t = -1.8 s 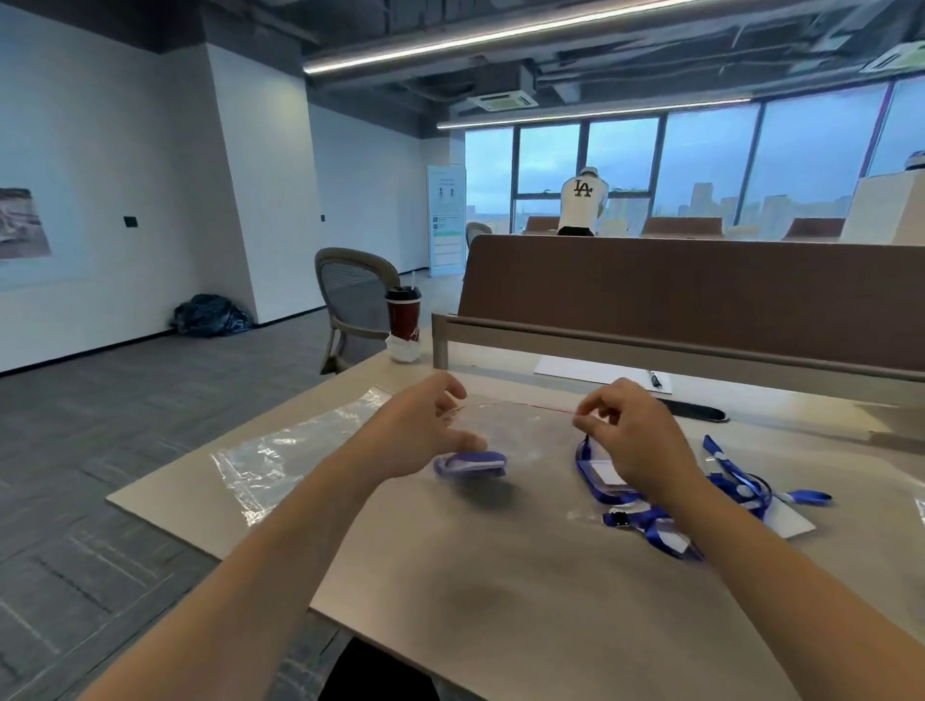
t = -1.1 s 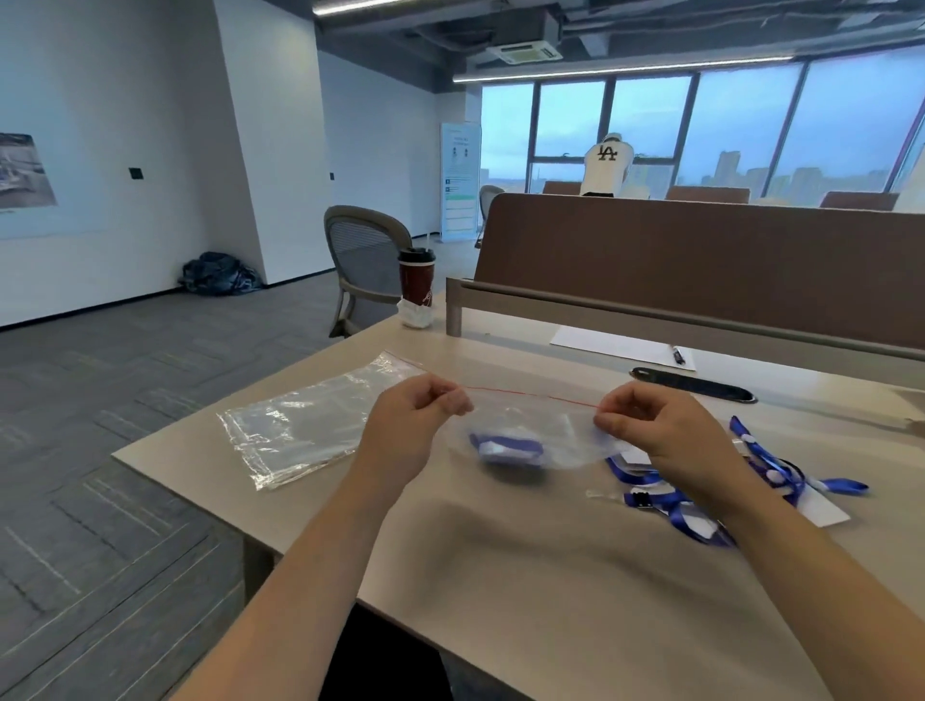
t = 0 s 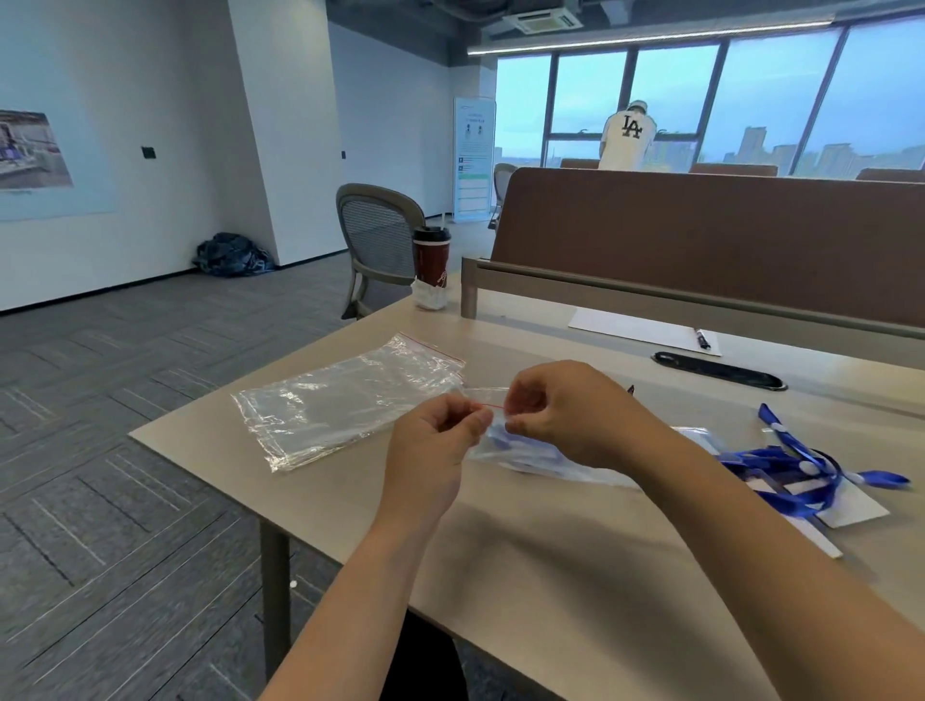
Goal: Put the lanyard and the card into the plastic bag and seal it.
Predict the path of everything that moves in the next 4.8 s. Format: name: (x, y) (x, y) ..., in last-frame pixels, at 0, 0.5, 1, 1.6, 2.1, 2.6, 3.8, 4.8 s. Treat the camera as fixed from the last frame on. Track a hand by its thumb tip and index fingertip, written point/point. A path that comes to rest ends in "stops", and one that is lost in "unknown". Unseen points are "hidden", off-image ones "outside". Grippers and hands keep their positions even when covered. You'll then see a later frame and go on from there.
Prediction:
clear zip bag with lanyard and card: (532, 452) (536, 458) (534, 450) (533, 452) (547, 446) (564, 447) (545, 433) outside
left hand: (487, 412)/(488, 419) (480, 410)/(485, 413) (464, 409)/(472, 414) (501, 417)/(510, 422) (508, 419)/(507, 389) (537, 416)/(542, 425) (460, 405)/(456, 416) outside
right hand: (503, 418)/(504, 412) (494, 413)/(493, 414) (526, 418)/(529, 424) (527, 421)/(527, 422) (578, 423)/(577, 430) (590, 422)/(589, 426) (644, 392)/(640, 412) outside

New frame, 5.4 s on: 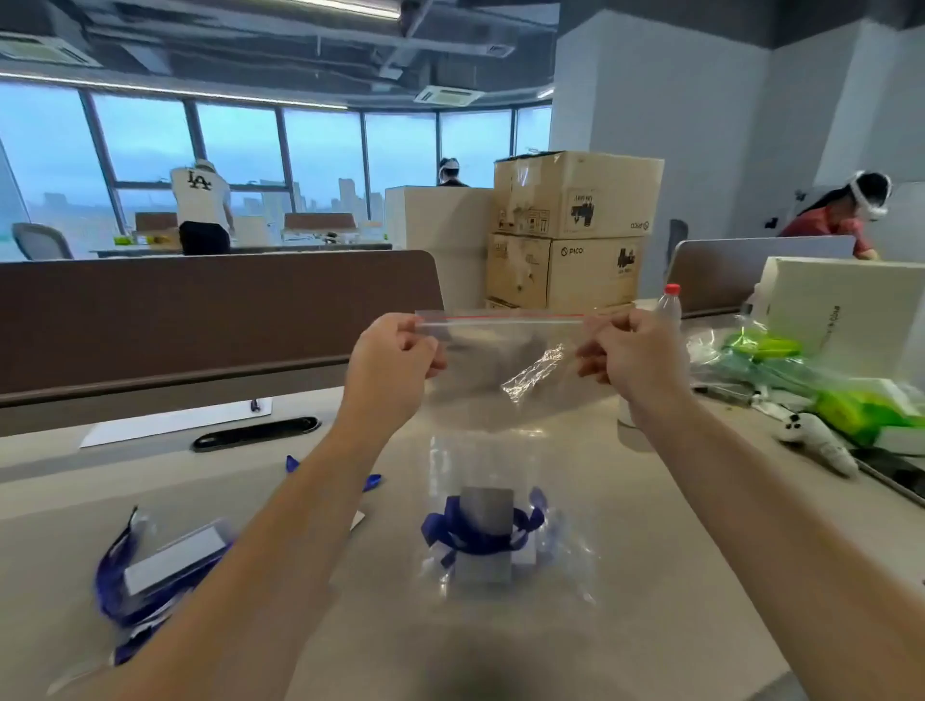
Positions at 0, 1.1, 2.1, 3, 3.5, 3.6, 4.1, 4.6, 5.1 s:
clear zip bag with lanyard and card: (502, 448) (485, 504) (311, 481) stops
white card in clear holder: (176, 558) (176, 558) (166, 559) (31, 533) outside outside outside outside outside
blue lanyard: (116, 581) (116, 581) (116, 581) (116, 581) (82, 626) (94, 630) outside outside outside
left hand: (423, 339)/(428, 325) (444, 436)/(450, 428) (155, 568)/(129, 574) outside outside outside outside outside outside
right hand: (588, 310)/(588, 329) (484, 426)/(498, 411) (188, 516)/(190, 516) (172, 491)/(169, 505) (90, 546)/(119, 551) (118, 541)/(120, 555) outside outside outside

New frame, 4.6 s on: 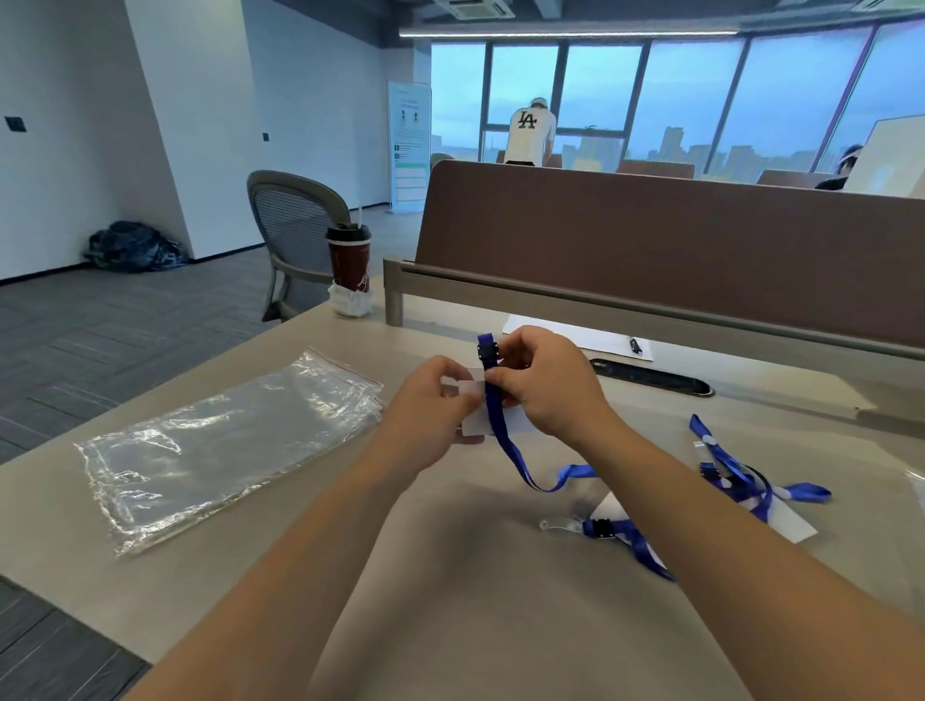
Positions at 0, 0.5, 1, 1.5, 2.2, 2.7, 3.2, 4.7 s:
white card in clear holder: (484, 409) (478, 409) (475, 414) (444, 350) (469, 463) (437, 391) (465, 413) (464, 439)
blue lanyard: (516, 460) (507, 457) (503, 462) (465, 393) (469, 419) (454, 383) (456, 409) (451, 433)
left hand: (482, 386)/(473, 375) (484, 387)/(463, 372) (485, 396)/(463, 377) (434, 333)/(405, 319) (465, 425)/(466, 398) (424, 363)/(405, 347) (454, 392)/(457, 367) (458, 410)/(449, 388)
right hand: (486, 366)/(492, 354) (491, 368)/(484, 375) (486, 378)/(481, 384) (481, 438)/(480, 438) (510, 377)/(505, 381) (477, 404)/(469, 403) (507, 444)/(490, 450) (460, 394)/(459, 399)

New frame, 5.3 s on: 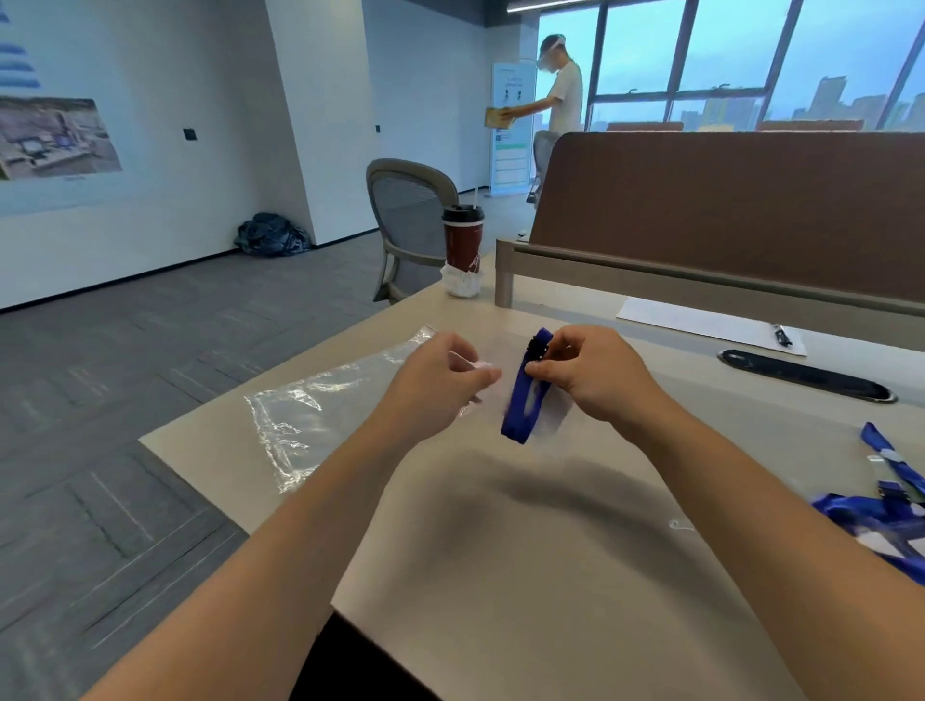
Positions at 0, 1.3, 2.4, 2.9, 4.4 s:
clear zip bag: (330, 412) (379, 415) (427, 496) (466, 484) (497, 464)
white card in clear holder: (546, 409) (576, 394) (605, 469) (608, 460) (550, 524)
blue lanyard: (525, 390) (564, 377) (595, 447) (593, 432) (550, 516)
left hand: (501, 362)/(482, 352) (474, 426)/(475, 423) (546, 455)/(533, 469) (569, 458)/(569, 464) (576, 482)/(567, 481)
right hand: (527, 363)/(535, 355) (574, 350)/(578, 350) (612, 424)/(619, 433) (606, 411)/(614, 428) (628, 447)/(621, 433)

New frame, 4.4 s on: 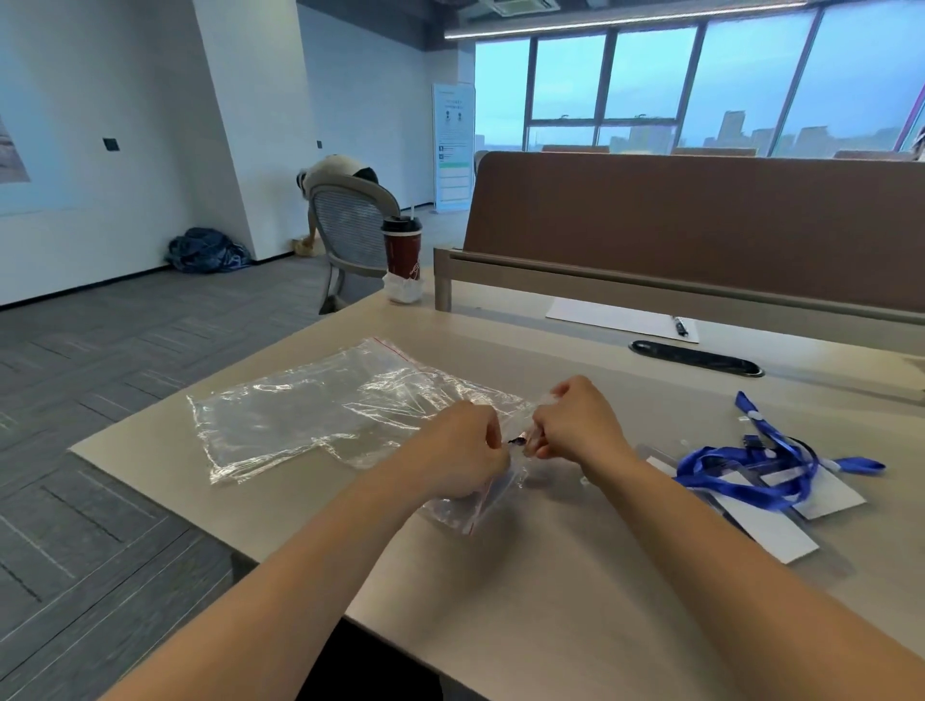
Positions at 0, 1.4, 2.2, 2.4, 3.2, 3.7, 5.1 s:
clear zip bag: (426, 426) (517, 426) (501, 418) (503, 431) (487, 440) (488, 446) (496, 436)
white card in clear holder: (484, 491) (525, 448) (518, 444) (523, 444) (510, 449) (511, 454) (501, 450)
blue lanyard: (484, 484) (497, 446) (483, 438) (484, 440) (482, 446) (481, 451) (470, 450)
left hand: (503, 448)/(495, 449) (444, 380)/(444, 377) (428, 369)/(436, 376) (439, 376)/(443, 380) (425, 389)/(435, 392) (431, 394)/(436, 399) (449, 401)/(449, 403)
right hand: (548, 418)/(542, 406) (575, 382)/(572, 389) (544, 396)/(537, 353) (483, 400)/(482, 379) (455, 397)/(459, 392) (434, 399)/(433, 396) (480, 405)/(483, 409)

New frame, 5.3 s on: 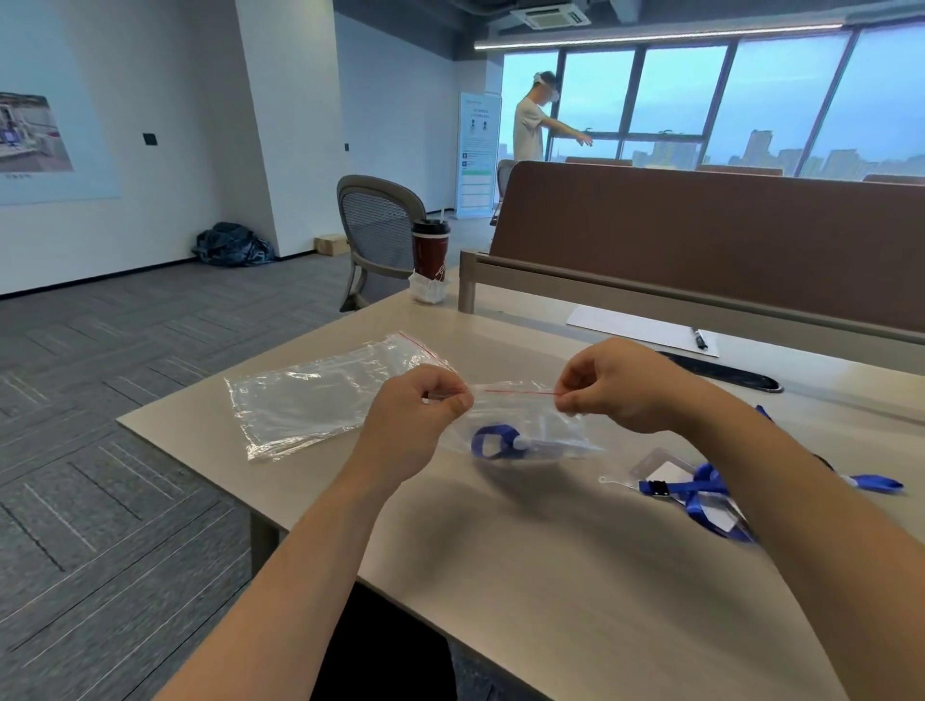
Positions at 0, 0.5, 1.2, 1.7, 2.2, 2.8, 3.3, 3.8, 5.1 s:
clear zip bag: (520, 422) (535, 426) (553, 427) (561, 424) (555, 420) (544, 403) (552, 373) (842, 263) outside
white card in clear holder: (529, 441) (541, 435) (554, 437) (556, 438) (559, 436) (558, 430) (561, 415) (803, 382) outside
blue lanyard: (497, 441) (507, 442) (522, 442) (518, 445) (515, 443) (522, 424) (522, 410) (713, 372) outside
left hand: (469, 393)/(471, 393) (524, 395)/(521, 392) (545, 392)/(546, 399) (545, 387)/(548, 394) (518, 389)/(521, 397) (479, 364)/(474, 364) (481, 303)/(482, 301) (742, 118)/(725, 98) outside
right hand: (553, 399)/(552, 402) (538, 400)/(537, 403) (554, 395)/(554, 397) (582, 388)/(578, 395) (609, 380)/(602, 387) (621, 349)/(613, 358) (642, 308)/(637, 313) outside outside

